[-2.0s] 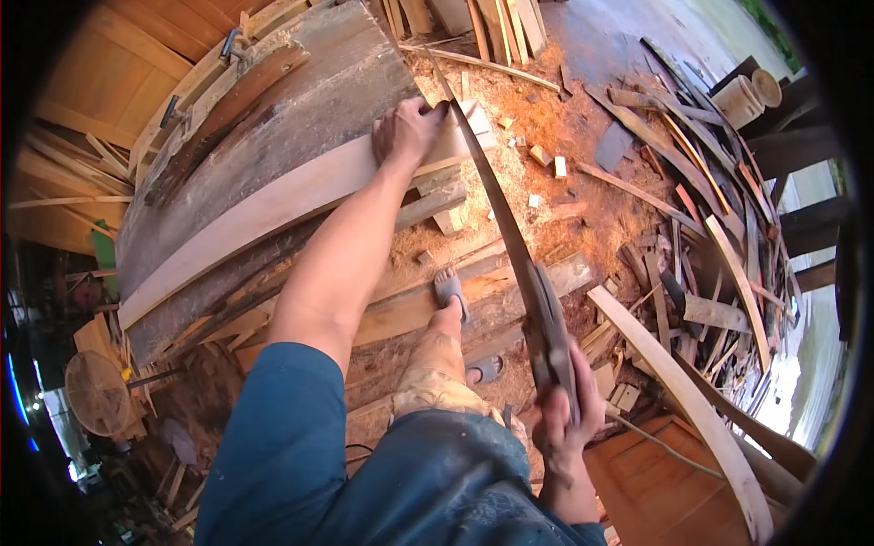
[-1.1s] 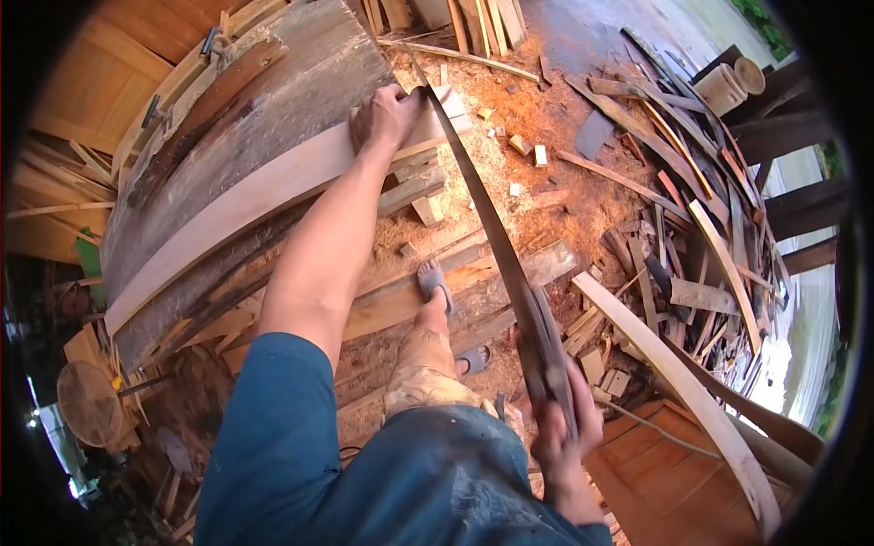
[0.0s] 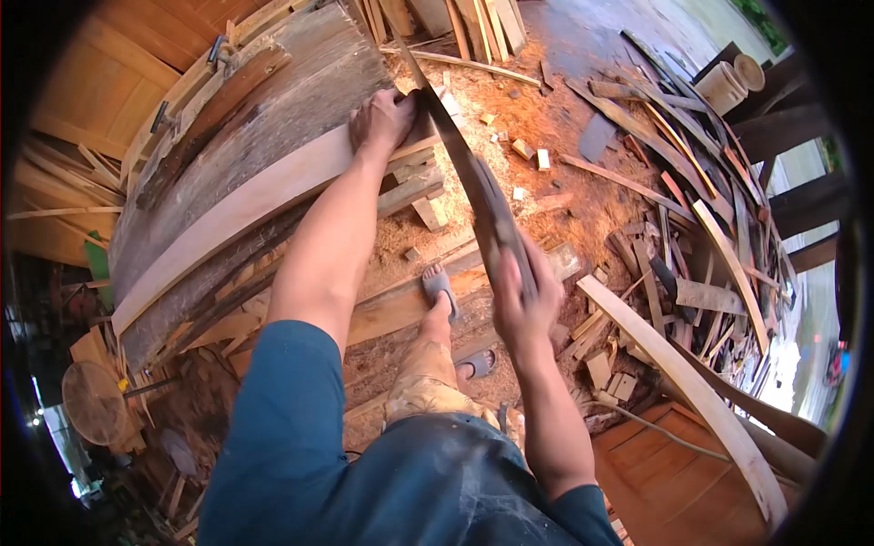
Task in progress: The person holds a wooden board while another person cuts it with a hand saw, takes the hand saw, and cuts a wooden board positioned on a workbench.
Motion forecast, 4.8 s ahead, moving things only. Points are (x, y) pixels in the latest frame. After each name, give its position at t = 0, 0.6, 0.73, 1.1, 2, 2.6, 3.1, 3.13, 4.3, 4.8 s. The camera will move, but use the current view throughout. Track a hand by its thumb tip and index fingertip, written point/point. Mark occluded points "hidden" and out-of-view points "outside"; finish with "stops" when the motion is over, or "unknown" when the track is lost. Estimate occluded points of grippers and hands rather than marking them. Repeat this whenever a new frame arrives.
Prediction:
hand saw with dark wooden handle: (471, 180) (464, 169) (503, 276) (480, 205) (515, 304) (520, 321) (513, 300) (516, 313) (522, 243) (497, 154)
long pale wooden board: (259, 195) (258, 196) (259, 195) (257, 199) (249, 207) (254, 199) (249, 201) (251, 202) (293, 186) (266, 218)
left hand: (414, 94)/(403, 97) (413, 93)/(403, 98) (415, 94)/(406, 100) (410, 93)/(400, 96) (431, 151)/(403, 92) (433, 148)/(404, 93) (432, 146)/(403, 90) (432, 147)/(402, 90) (419, 137)/(408, 91) (436, 125)/(421, 103)
right hand: (507, 282)/(523, 250) (498, 281)/(513, 243) (532, 395)/(548, 354) (512, 324)/(530, 288) (542, 415)/(560, 378) (544, 445)/(566, 404) (534, 411)/(553, 376) (541, 437)/(559, 400) (510, 354)/(539, 306) (495, 262)/(519, 218)

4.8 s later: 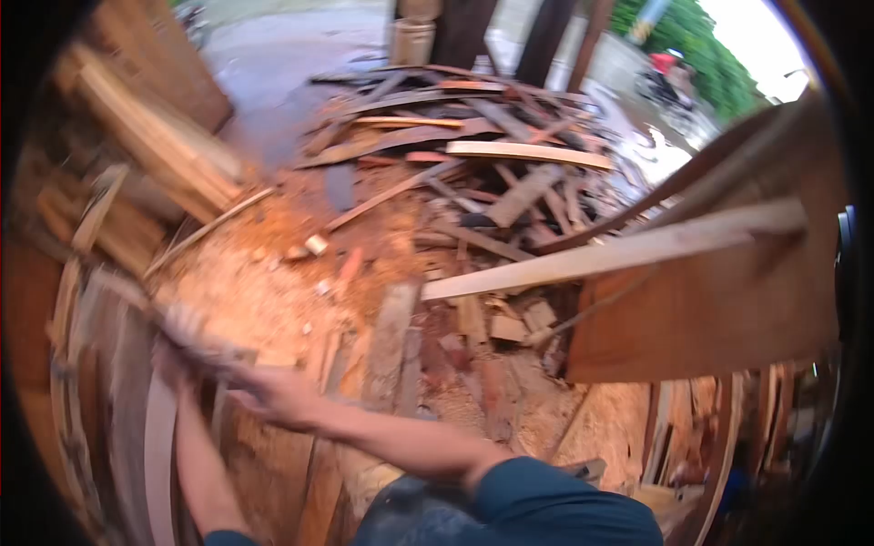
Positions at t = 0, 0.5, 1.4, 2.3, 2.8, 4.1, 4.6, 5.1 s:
hand saw with dark wooden handle: (184, 349) (164, 349) (276, 399) (284, 404) (237, 379) (283, 400) (239, 332) (227, 360)
long pale wooden board: (161, 471) (148, 464) (147, 467) (150, 474) (148, 482) (149, 470) (148, 463) (146, 452)
left hand: (186, 332)/(171, 323) (184, 343)/(160, 324) (196, 344)/(159, 324) stops
right hand: (241, 404)/(231, 366) (224, 390)/(219, 365) (363, 452)/(353, 422) (367, 452)/(356, 426) (304, 422)/(294, 396) (378, 453)/(364, 422) (299, 372)/(298, 349) (297, 404)/(282, 371)

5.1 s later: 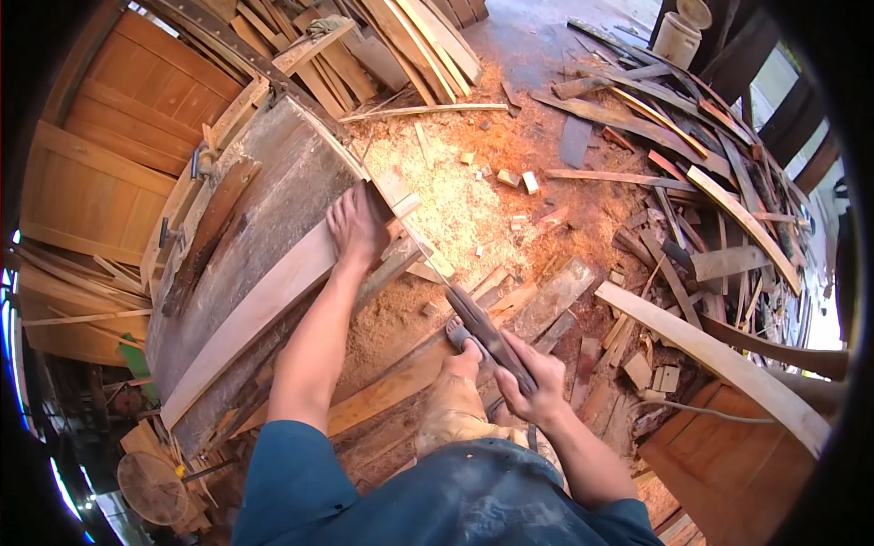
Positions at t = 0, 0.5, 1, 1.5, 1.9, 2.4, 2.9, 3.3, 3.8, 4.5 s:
hand saw with dark wooden handle: (442, 277) (415, 236) (430, 322) (420, 341) (424, 351) (450, 377) (427, 345) (467, 388) (476, 394) (377, 256)
long pale wooden board: (264, 299) (244, 308) (252, 318) (255, 319) (254, 317) (253, 309) (247, 302) (246, 295) (250, 290) (242, 299)
left hand: (387, 221)/(358, 182) (378, 222)/(366, 189) (372, 239)/(374, 224) (374, 243)/(375, 229) (367, 244)/(374, 233) (363, 227)/(364, 218) (358, 213)/(356, 200) (361, 204)/(350, 190) (369, 203)/(358, 173) (371, 203)/(360, 186)
right hand: (492, 364)/(501, 325) (475, 372)/(495, 319) (473, 433)/(497, 391) (462, 436)/(482, 399) (465, 436)/(482, 401) (483, 460)/(503, 424) (472, 438)/(490, 398) (502, 492)/(523, 457) (514, 492)/(530, 458) (422, 346)/(434, 302)

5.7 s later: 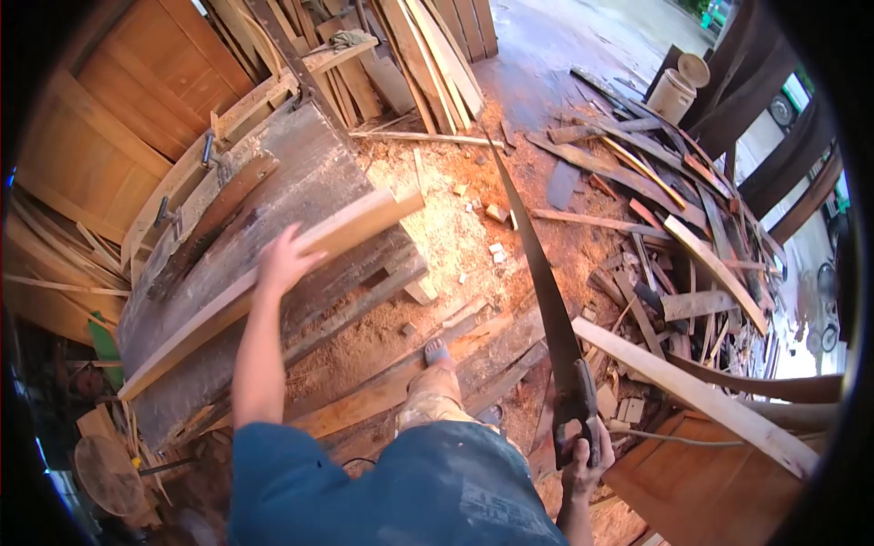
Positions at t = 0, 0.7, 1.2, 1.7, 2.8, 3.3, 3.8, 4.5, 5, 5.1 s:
hand saw with dark wooden handle: (552, 307) (520, 187) (581, 320) (608, 410) (633, 506) (657, 471) (669, 346) (583, 263) (604, 244) (597, 238)
long pale wooden board: (249, 289) (219, 248) stops
long pale wooden board with reddish knot streak: (703, 396) (703, 396) (703, 396) (703, 396) (777, 447) (762, 148) (276, 134) (365, 276) (283, 287) (279, 291)
left hand: (323, 255)/(298, 224) (213, 278)/(206, 290) unknown
right hand: (584, 440)/(589, 415) (559, 284)/(572, 267) unknown

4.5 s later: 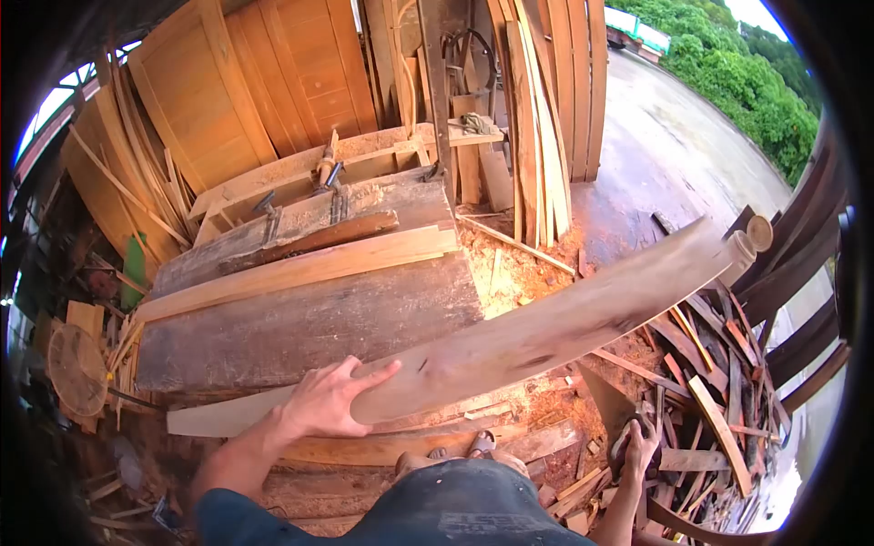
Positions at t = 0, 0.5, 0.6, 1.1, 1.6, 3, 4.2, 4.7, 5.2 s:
hand saw with dark wooden handle: (615, 407) (636, 397) (634, 393) (580, 354) (541, 369) (538, 262) (528, 359) (522, 374) (523, 384)
long pale wooden board with reddish knot streak: (457, 366) (357, 328) (350, 329) (341, 327) (359, 338) (390, 326) (370, 334) stops
left hand: (368, 429)/(399, 364) (289, 364)/(308, 323) (280, 359)/(298, 318) (464, 326)/(455, 288) (484, 347)/(479, 301) (478, 341)/(462, 303) (493, 302)/(480, 307) (496, 304)/(479, 310) (500, 305)/(480, 309)
right hand: (637, 420)/(640, 415) (644, 424)/(650, 418) (638, 429)/(646, 423) (562, 449)/(584, 432) (541, 460)/(562, 447) (596, 295)/(590, 303) (533, 439)/(555, 421) (525, 441)/(547, 418) (527, 447)/(546, 425)

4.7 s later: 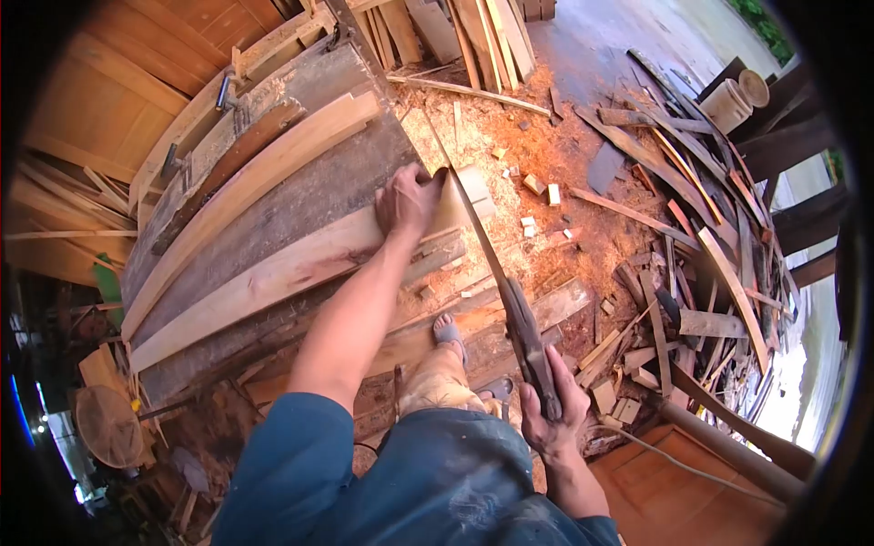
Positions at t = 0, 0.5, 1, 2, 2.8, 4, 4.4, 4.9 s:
hand saw with dark wooden handle: (501, 280) (505, 294) (520, 325) (519, 332) (525, 340) (502, 286) (527, 343) (530, 358)
right hand: (522, 386)/(550, 346) (527, 390)/(549, 351) (552, 436)/(569, 398) (540, 401)/(557, 369) (555, 436)/(573, 406) (528, 360)/(540, 331) (557, 443)/(571, 414) (551, 436)/(564, 410)

